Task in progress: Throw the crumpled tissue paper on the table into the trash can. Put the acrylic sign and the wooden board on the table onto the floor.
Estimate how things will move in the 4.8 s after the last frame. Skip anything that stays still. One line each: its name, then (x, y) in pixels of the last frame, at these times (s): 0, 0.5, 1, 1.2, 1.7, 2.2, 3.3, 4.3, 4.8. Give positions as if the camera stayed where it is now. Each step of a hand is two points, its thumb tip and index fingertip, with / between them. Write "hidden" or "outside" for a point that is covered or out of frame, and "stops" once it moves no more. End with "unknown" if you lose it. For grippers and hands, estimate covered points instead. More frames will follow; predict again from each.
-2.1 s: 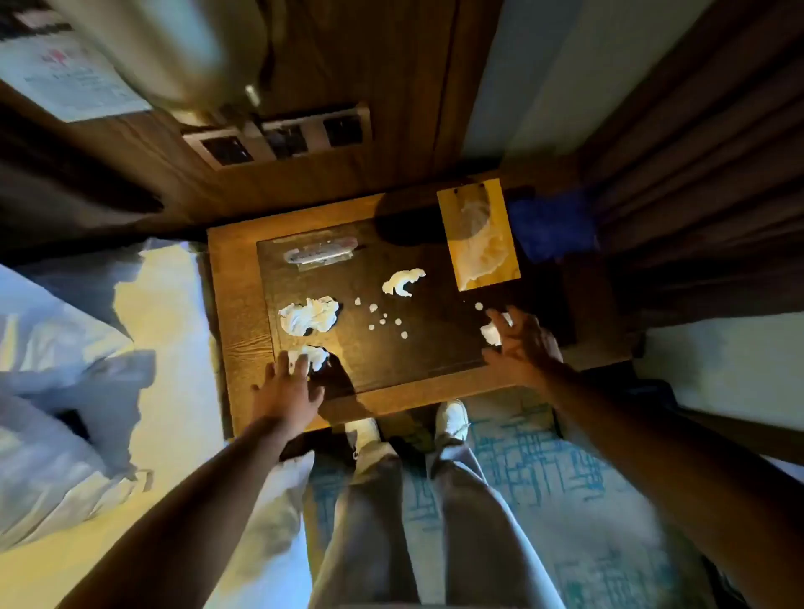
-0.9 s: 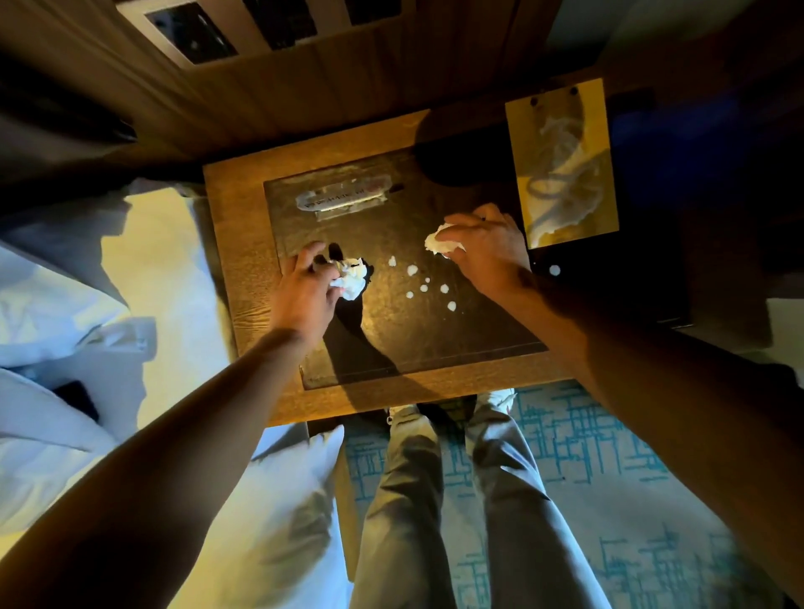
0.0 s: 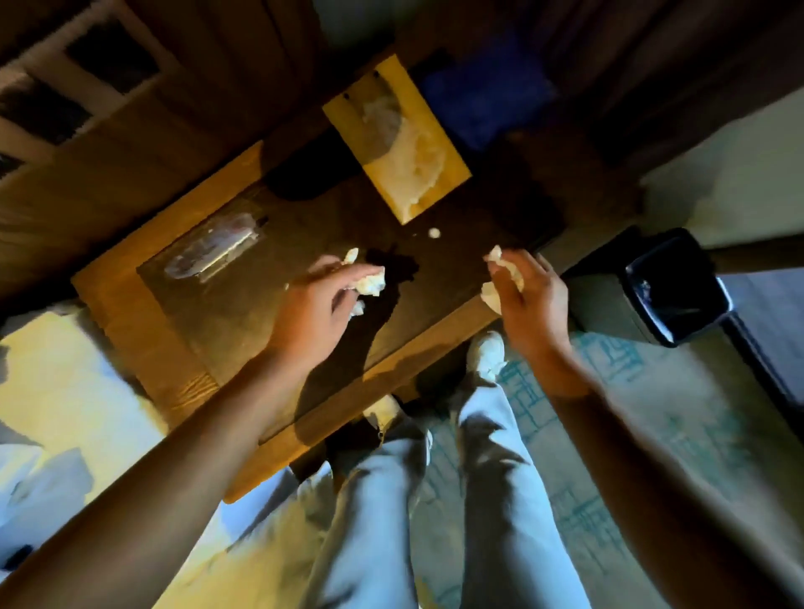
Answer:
crumpled white tissues: (366, 281) (655, 248) (710, 266) (705, 283) hidden hidden hidden hidden hidden
crumpled white tissues: (498, 283) (716, 329) (721, 311) (704, 299) hidden hidden hidden hidden hidden
clear acrylic sign: (214, 247) (214, 247) (214, 247) (214, 247) (214, 247) (214, 247) (214, 247) (227, 249) (238, 258)
left hand: (351, 290)/(373, 263) (619, 249)/(661, 227) (684, 259)/(696, 257) (683, 278)/(693, 276) (671, 293)/(689, 258) (693, 245)/(692, 232) (214, 253)/(190, 222) (185, 255)/(184, 241) (194, 267)/(197, 254)
right hand: (498, 266)/(496, 258) (703, 332)/(712, 320) (722, 322)/(729, 315) (708, 307)/(714, 305) (682, 298)/(701, 295) (745, 288)/(758, 280) (448, 187)/(464, 153) (440, 189)/(456, 163) (435, 187)/(452, 174)

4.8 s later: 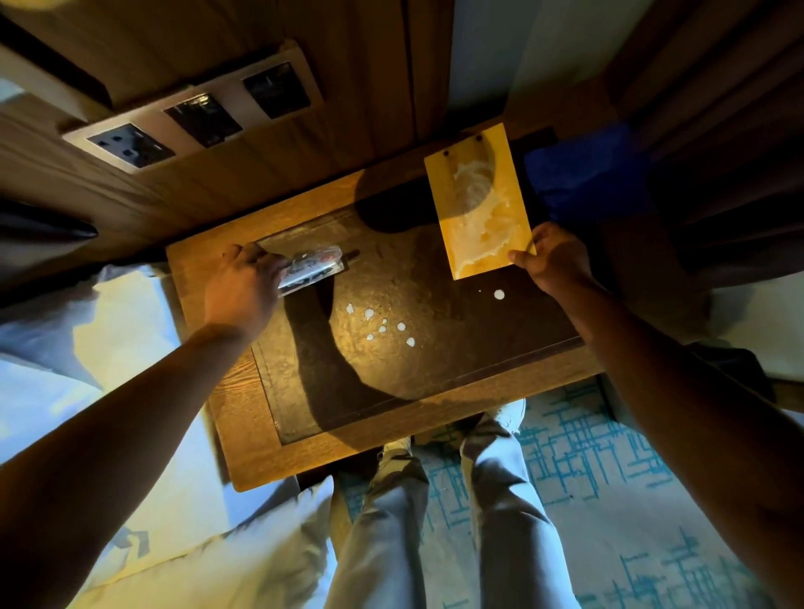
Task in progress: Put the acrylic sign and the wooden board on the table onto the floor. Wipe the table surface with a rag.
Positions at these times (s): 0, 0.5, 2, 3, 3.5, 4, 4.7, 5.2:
clear acrylic sign: (308, 270) (368, 277) (658, 368) (635, 505) (583, 458) (578, 451) stops
yellow wooden clipboard: (479, 201) (489, 205) outside (653, 585) (600, 511) (591, 500) stops
left hand: (273, 273)/(278, 262) (334, 286)/(336, 272) (645, 351)/(655, 338) (645, 504)/(645, 497) (591, 454)/(592, 449) (584, 446)/(586, 441) (593, 459)/(608, 453) (690, 439)/(695, 434)
right hand: (507, 254)/(526, 245) (534, 258)/(529, 251) outside outside (576, 540)/(581, 537) (569, 529)/(571, 529) (577, 537)/(584, 543) (744, 544)/(785, 537)

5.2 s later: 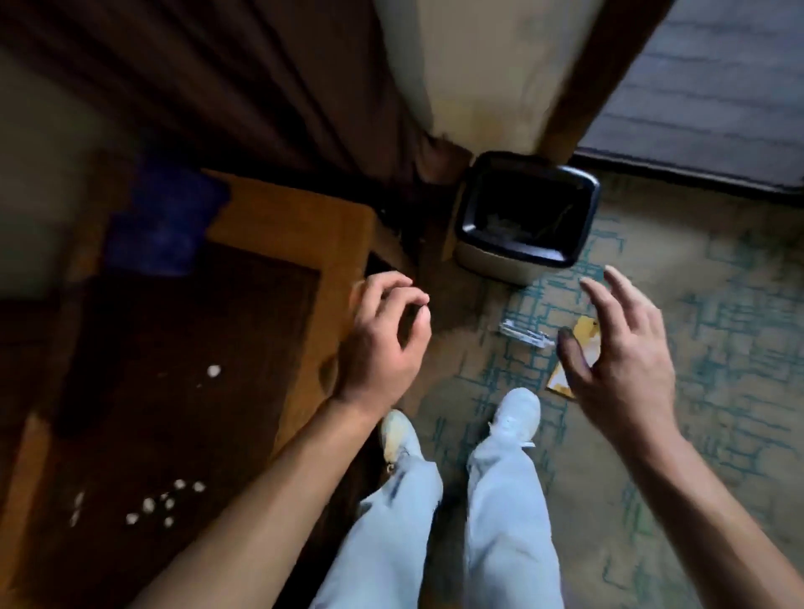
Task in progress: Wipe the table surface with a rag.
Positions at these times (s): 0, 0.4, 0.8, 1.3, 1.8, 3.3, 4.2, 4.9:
blue rag: (163, 216) (163, 216) (163, 216) (171, 255) (149, 352) (234, 369) (241, 428) (230, 433)
left hand: (419, 311)/(420, 300) (128, 398)/(102, 382) (103, 401)/(74, 385) (114, 401)/(77, 383) (71, 452)/(37, 432) (144, 605)/outside outside outside
right hand: (568, 330)/(591, 282) (237, 272)/(220, 217) (176, 276)/(151, 225) (160, 238)/(177, 238) (38, 383)/(67, 347) (221, 411)/(199, 365) (247, 468)/(210, 448) (236, 465)/(204, 462)

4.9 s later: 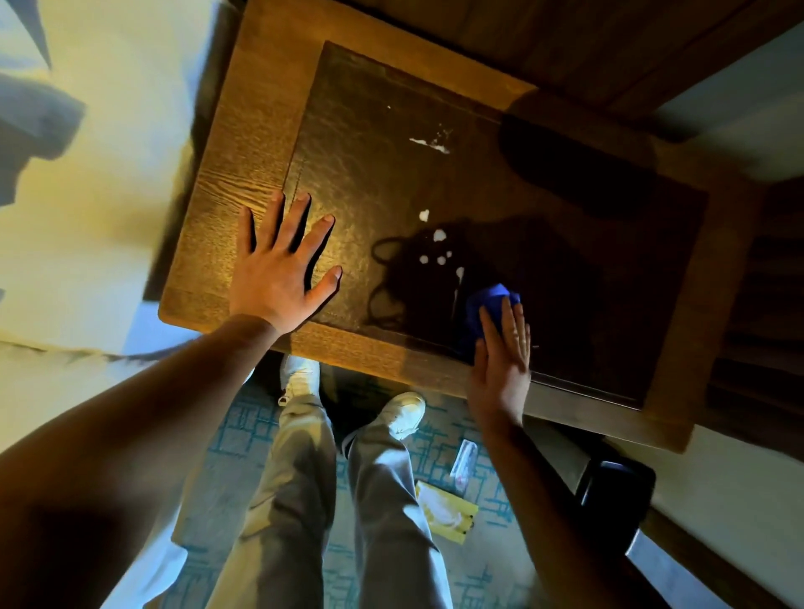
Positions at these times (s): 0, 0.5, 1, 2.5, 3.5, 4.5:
blue rag: (489, 314) (440, 211) (465, 297) (512, 166) (466, 249) (568, 320)
left hand: (335, 266)/(325, 215) (335, 267)/(322, 218) (335, 266)/(321, 217) (330, 263)/(321, 217) (330, 264)/(321, 218) (399, 308)/(394, 259)
right hand: (485, 346)/(488, 314) (424, 236)/(427, 211) (444, 323)/(451, 288) (522, 169)/(530, 155) (466, 280)/(468, 255) (562, 340)/(580, 308)

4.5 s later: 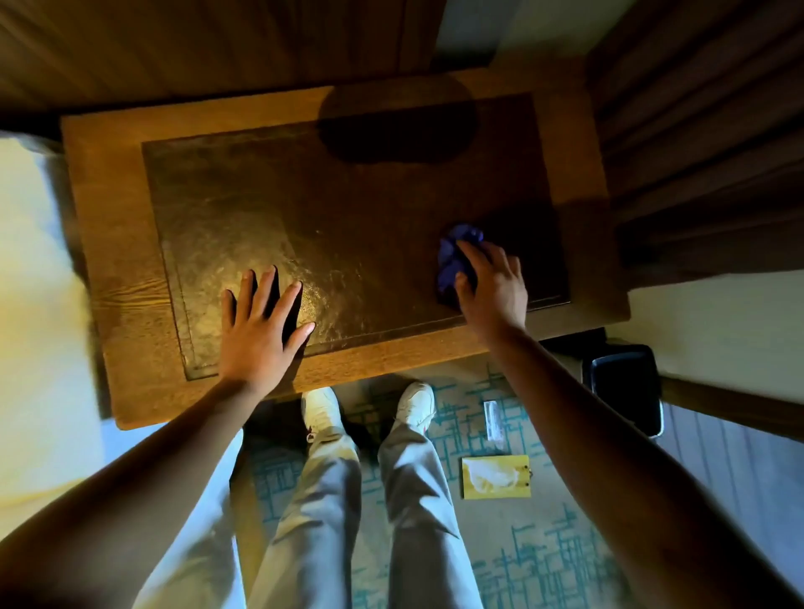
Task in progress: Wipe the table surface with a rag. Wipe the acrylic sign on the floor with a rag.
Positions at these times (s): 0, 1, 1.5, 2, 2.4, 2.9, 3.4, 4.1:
clear acrylic sign: (494, 423) (494, 423) (494, 423) (494, 423) (494, 423) (494, 423) (493, 437) (536, 498)
blue rag: (459, 260) (558, 441) (558, 504) (551, 522) (561, 541) (543, 540) (515, 515) (568, 538)
left hand: (309, 322)/(290, 284) (498, 345)/(512, 307) (505, 350)/(525, 312) (502, 347)/(523, 312) (525, 448)/(540, 445) (512, 438)/(512, 434) (504, 434)/(501, 431) (550, 506)/(544, 501)
right hand: (462, 279)/(464, 244) (568, 414)/(557, 421) (581, 483)/(563, 486) (564, 506)/(562, 511) (600, 537)/(574, 532) (560, 534)/(550, 528) (527, 513)/(524, 508) (585, 543)/(593, 542)

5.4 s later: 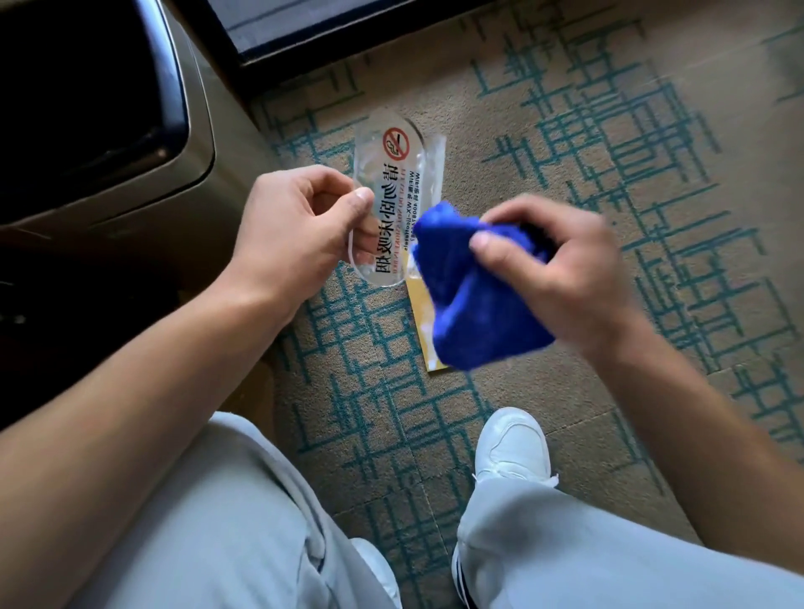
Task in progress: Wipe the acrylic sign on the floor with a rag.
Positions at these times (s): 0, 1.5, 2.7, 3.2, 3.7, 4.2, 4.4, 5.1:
clear acrylic sign: (393, 201) (455, 281) (460, 226) (435, 223) (436, 227) (401, 202) (394, 195) (427, 231)
blue rag: (475, 289) (468, 337) (495, 315) (510, 290) (484, 190) (473, 270) (474, 309) (496, 200)
left hand: (366, 195)/(372, 208) (424, 259)/(420, 249) (453, 215)/(459, 212) (445, 214)/(453, 212) (447, 228)/(454, 206) (419, 194)/(425, 197) (400, 188)/(412, 189) (433, 223)/(443, 216)
right hand: (477, 239)/(477, 236) (483, 271)/(435, 286) (509, 262)/(469, 219) (508, 253)/(491, 234) (482, 123)/(470, 118) (444, 228)/(452, 226) (444, 273)/(454, 268) (476, 144)/(472, 116)

